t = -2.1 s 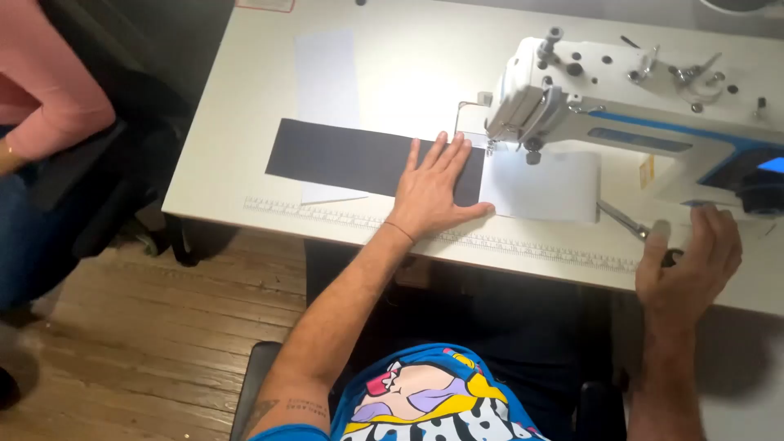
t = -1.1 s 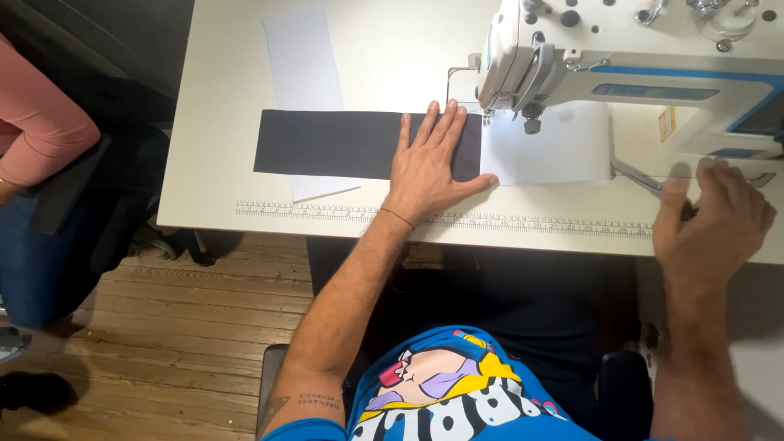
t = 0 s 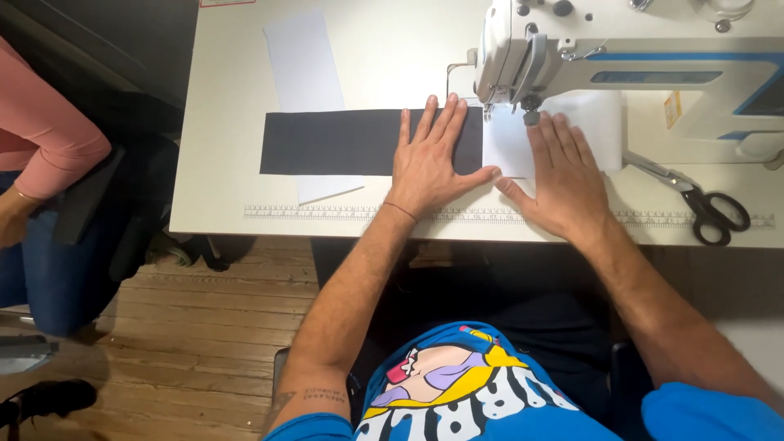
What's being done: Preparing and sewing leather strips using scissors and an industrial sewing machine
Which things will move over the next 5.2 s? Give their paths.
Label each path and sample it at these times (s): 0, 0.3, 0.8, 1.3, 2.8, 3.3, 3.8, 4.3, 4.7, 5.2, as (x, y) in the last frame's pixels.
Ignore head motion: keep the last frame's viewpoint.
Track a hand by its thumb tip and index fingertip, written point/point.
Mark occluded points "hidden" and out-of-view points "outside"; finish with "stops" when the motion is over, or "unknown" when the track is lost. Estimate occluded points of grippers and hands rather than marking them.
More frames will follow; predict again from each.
black strip joined to white strip: (441, 140) (443, 135) (444, 129) (443, 118) (432, 100) (433, 92) (430, 95) (424, 97) (419, 98) (427, 116)
black-handled scissors: (692, 196) (692, 196) (692, 196) (692, 196) (692, 196) (692, 196) (692, 196) (678, 188) (681, 195) (676, 191)
left hand: (499, 170)/(465, 101) (499, 164)/(465, 96) (497, 155)/(463, 85) (499, 146)/(466, 77) (448, 116)/(445, 67) (447, 107)/(445, 60) (447, 112)/(445, 64) (447, 114)/(440, 65) (449, 109)/(429, 65) (455, 132)/(417, 158)
right hand: (496, 182)/(532, 130) (493, 176)/(533, 125) (500, 167)/(540, 119) (496, 160)/(543, 120) (659, 156)/(687, 133) (671, 188)/(712, 159) (672, 194)/(694, 170) (669, 200)/(699, 181) (704, 220)/(711, 202) (676, 228)/(694, 213)

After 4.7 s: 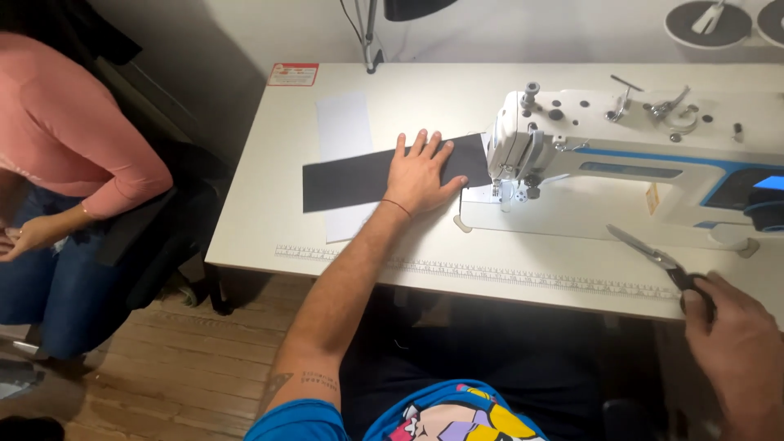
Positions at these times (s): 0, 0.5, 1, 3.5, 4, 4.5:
black strip joined to white strip: (441, 165) (447, 180) (447, 191) (445, 202) (440, 195) (445, 211)
black-handled scissors: (671, 267) (666, 263) (566, 287) hidden hidden (533, 243)
left hand: (466, 176)/(450, 140) (470, 195)/(435, 214) (471, 224)/(432, 227) (440, 179)/(423, 153) (435, 173)/(415, 152) (406, 172)/(378, 171)
right hand: (695, 293)/(700, 278) (671, 301)/(688, 288) (557, 309)/(561, 328) unknown

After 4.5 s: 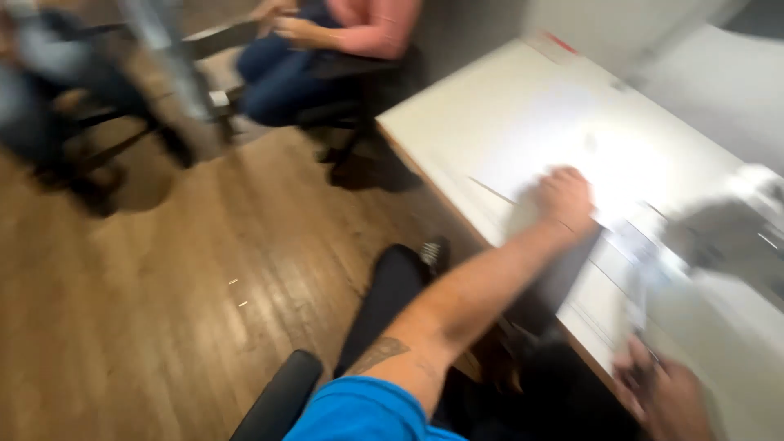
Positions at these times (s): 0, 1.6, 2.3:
black-handled scissors: (639, 321) (639, 310) (640, 296)
left hand: (574, 190)/(555, 169) (596, 198)/(595, 193) (604, 207)/(585, 207)
right hand: (632, 338)/(623, 376) (677, 328)/(654, 351) (663, 291)/(619, 333)

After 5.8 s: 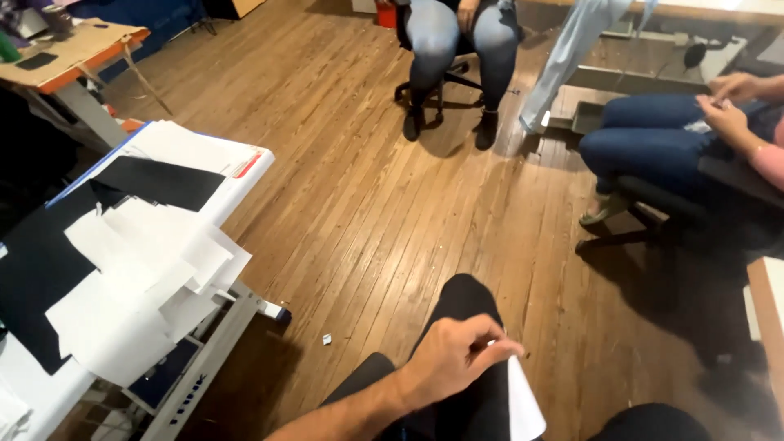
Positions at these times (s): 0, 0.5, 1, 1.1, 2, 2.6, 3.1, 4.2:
black strip joined to white strip: (502, 398) (545, 424) (561, 419) (559, 423) (540, 438) (525, 435) (521, 415) (507, 431)
black-handled scissors: hidden hidden outside outside outside (641, 390) (613, 383) outside
left hand: (517, 352)/(502, 350) (575, 380)/(564, 378) (612, 392)/(603, 381) (608, 398)/(599, 384) (591, 418)/(580, 397) (606, 412)/(598, 404) (523, 380)/(535, 358) (522, 402)/(532, 386)

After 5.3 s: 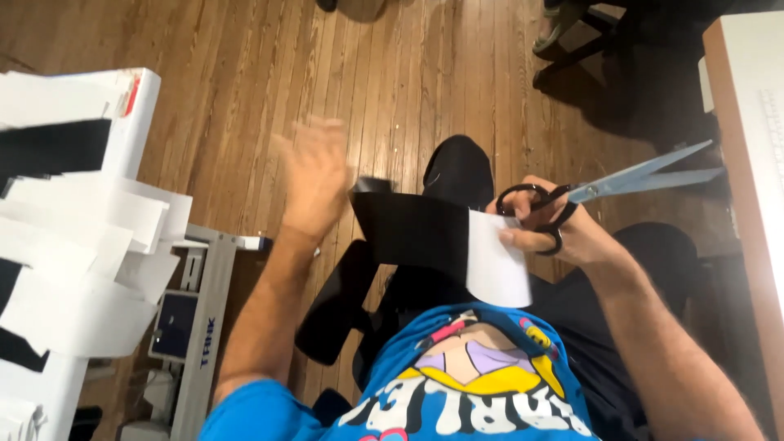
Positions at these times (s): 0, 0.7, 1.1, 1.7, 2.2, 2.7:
black strip joined to white strip: (447, 241) (467, 182) (464, 177) (480, 191) (483, 197) (490, 216)
black-handled scissors: (586, 192) (640, 125) (536, 226) (531, 228) (538, 226) (612, 205)
left hand: (343, 164)/(328, 131) (452, 142)/(466, 133) (444, 130)/(450, 121) (453, 150)/(463, 147) (458, 156)/(466, 151) (495, 180)/(489, 179)
right hand: (487, 245)/(511, 221) (573, 162)/(579, 171) (518, 266)/(523, 295) (511, 270)/(520, 306) (503, 263)/(519, 303) (568, 265)/(615, 274)

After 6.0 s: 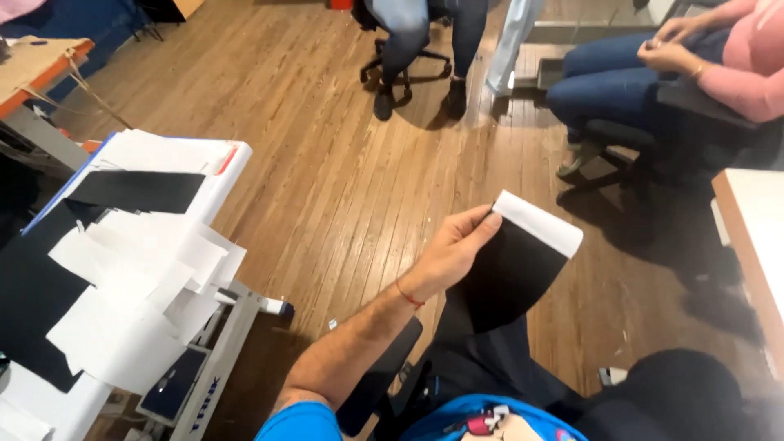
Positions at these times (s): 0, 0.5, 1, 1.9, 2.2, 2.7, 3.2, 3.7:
black strip joined to white strip: (514, 263) (528, 270) (563, 280) (660, 273) (663, 271) outside (754, 362) (650, 370)
loose white strip: outside outside outside outside outside (770, 306) (702, 296) (693, 223)
left hand: (499, 214)/(518, 213) (513, 214)/(534, 209) (558, 228)/(576, 222) (652, 251)/(677, 215) (677, 233)/(681, 171) outside (706, 221)/(712, 227) (671, 265)/(662, 272)

